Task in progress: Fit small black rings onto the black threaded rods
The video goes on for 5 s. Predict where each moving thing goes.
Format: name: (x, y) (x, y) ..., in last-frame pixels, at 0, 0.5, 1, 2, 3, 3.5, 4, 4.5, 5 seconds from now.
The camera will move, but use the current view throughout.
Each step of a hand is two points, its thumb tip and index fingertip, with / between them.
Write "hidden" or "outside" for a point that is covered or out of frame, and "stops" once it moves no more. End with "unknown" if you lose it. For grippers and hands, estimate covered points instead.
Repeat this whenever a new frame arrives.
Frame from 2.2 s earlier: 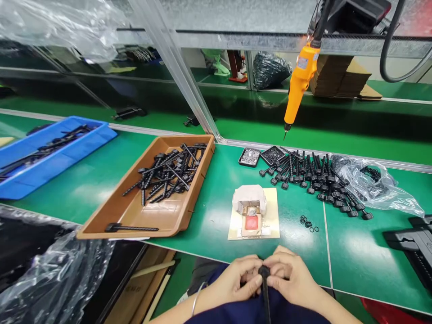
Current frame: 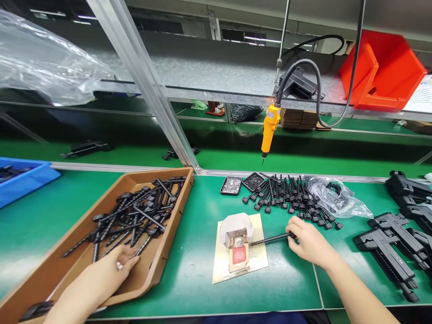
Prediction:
black threaded rod with knob: (273, 238) (292, 189) hidden hidden hidden hidden hidden hidden hidden
black threaded rod with knob: hidden hidden hidden (74, 304) hidden hidden (254, 319) (263, 294) (266, 294)
left hand: (134, 252)/(132, 255) (146, 256)/(136, 267) (149, 244)/(144, 231) (27, 296)/outside unknown
right hand: (292, 236)/(288, 237) (286, 188)/(291, 190) (305, 252)/(301, 250) (305, 258)/(308, 257) unknown

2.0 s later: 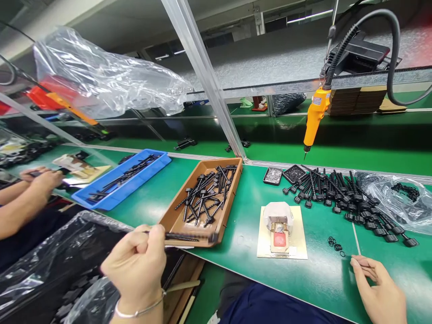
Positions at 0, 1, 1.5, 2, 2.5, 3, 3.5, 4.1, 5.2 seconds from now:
black threaded rod with knob: (181, 237) hidden hidden (293, 298) (302, 280) (305, 281) (308, 286) (314, 305) (330, 286)
small black ring: hidden hidden hidden hidden (319, 257) (322, 263) (325, 271) hidden hidden

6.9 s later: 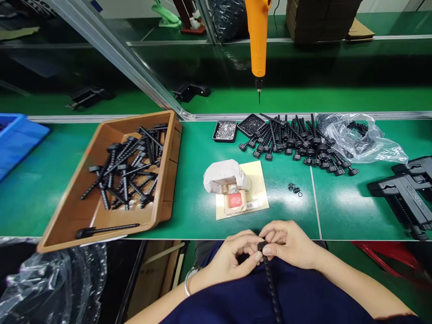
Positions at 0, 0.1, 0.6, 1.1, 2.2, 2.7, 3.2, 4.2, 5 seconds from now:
black threaded rod with knob: (270, 281) (271, 282) (271, 290) (269, 290) (282, 190) (298, 139) hidden hidden hidden
black threaded rod with knob: hidden hidden hidden hidden hidden (131, 203) (49, 203) (226, 257) (224, 258)
small black ring: hidden hidden hidden hidden hidden hidden (299, 195) (268, 228) hidden
left hand: (260, 254)/(268, 244) (261, 255)/(269, 245) (264, 261)/(268, 256) (263, 265)/(271, 253) (145, 189)/(138, 190) (122, 188)/(128, 197) (132, 214)/(142, 215) (241, 244)/(255, 244) (240, 246)/(255, 249)
right hand: (258, 254)/(259, 242) (261, 254)/(260, 243) (259, 264)/(262, 245) (271, 270)/(264, 250) (286, 211)/(282, 212) (292, 140)/(296, 143) (300, 195)/(297, 195) (267, 236)/(270, 232) (259, 250)/(258, 241)

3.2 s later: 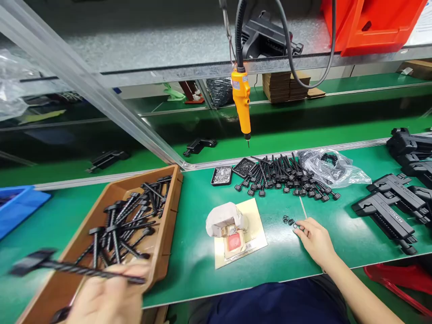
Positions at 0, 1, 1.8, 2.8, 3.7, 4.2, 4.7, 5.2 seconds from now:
black threaded rod with knob: (78, 269) (229, 308) (227, 309) (271, 269) (264, 280) (269, 276) (270, 273) (280, 285)
small black ring: (296, 226) (269, 267) hidden hidden hidden hidden hidden hidden
left hand: (143, 271)/(148, 272) (244, 289)/(257, 287) (244, 291)/(259, 294) (246, 285)/(250, 269) (264, 303)/(266, 303) (263, 306)/(264, 310) (259, 303)/(264, 310) (261, 288)/(258, 288)
right hand: (296, 226)/(294, 226) (268, 275)/(272, 271) (262, 292)/(261, 283) (274, 281)/(274, 268) (257, 302)/(260, 293) (256, 309)/(256, 297) (258, 305)/(260, 298) (258, 291)/(254, 291)

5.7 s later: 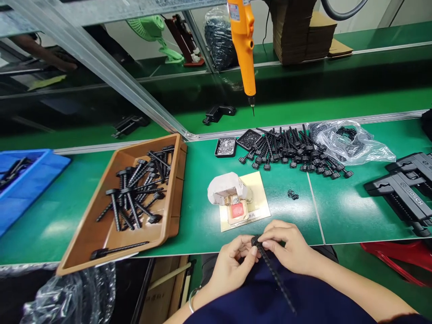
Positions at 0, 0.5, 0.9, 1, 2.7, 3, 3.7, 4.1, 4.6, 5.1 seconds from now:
black threaded rod with knob: (273, 271) (264, 293) (268, 291) (268, 289) hidden hidden hidden hidden hidden hidden
black threaded rod with knob: hidden hidden hidden hidden (64, 224) (144, 225) (267, 227) stops
small black ring: hidden hidden hidden hidden hidden hidden (292, 197) (287, 210) stops
left hand: (257, 248)/(258, 246) (257, 255)/(261, 262) (258, 261)/(263, 261) (258, 260)/(263, 258) (88, 234)/(99, 243) unknown
right hand: (262, 242)/(256, 246) (253, 264)/(259, 250) (265, 260)/(260, 254) (266, 262)/(259, 255) (299, 156)/(301, 156) (297, 194)/(294, 194) (293, 196)/(294, 200) (289, 212)/(288, 213) (289, 210)/(291, 210) (283, 216)/(287, 211)

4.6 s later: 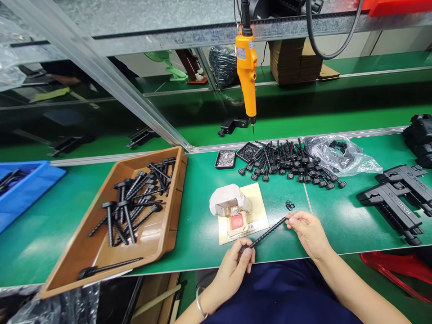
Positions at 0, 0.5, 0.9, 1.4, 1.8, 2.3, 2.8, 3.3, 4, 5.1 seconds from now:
black threaded rod with knob: (264, 237) (265, 237) (267, 242) (267, 243) (267, 243) (268, 245) (262, 241) (269, 246) (278, 248) (270, 296)
small black ring: (286, 218) (286, 220) (287, 226) (288, 227) (288, 228) (288, 230) hidden hidden hidden hidden
left hand: (249, 248)/(252, 251) (251, 249)/(253, 253) (254, 254)/(255, 260) (255, 255)/(256, 261) (255, 256)/(256, 261) (254, 256)/(254, 265) (251, 254)/(253, 264) (254, 259)/(254, 268) (256, 251)/(259, 246) (261, 260)/(263, 270)
right hand: (288, 220)/(290, 221) (282, 227)/(286, 222) (286, 231)/(286, 225) (288, 229)/(284, 228) (286, 234)/(285, 229) (282, 239)/(283, 230) (274, 241)/(283, 233) (254, 264)/(256, 253) (257, 250)/(254, 251) (252, 265)/(261, 256)

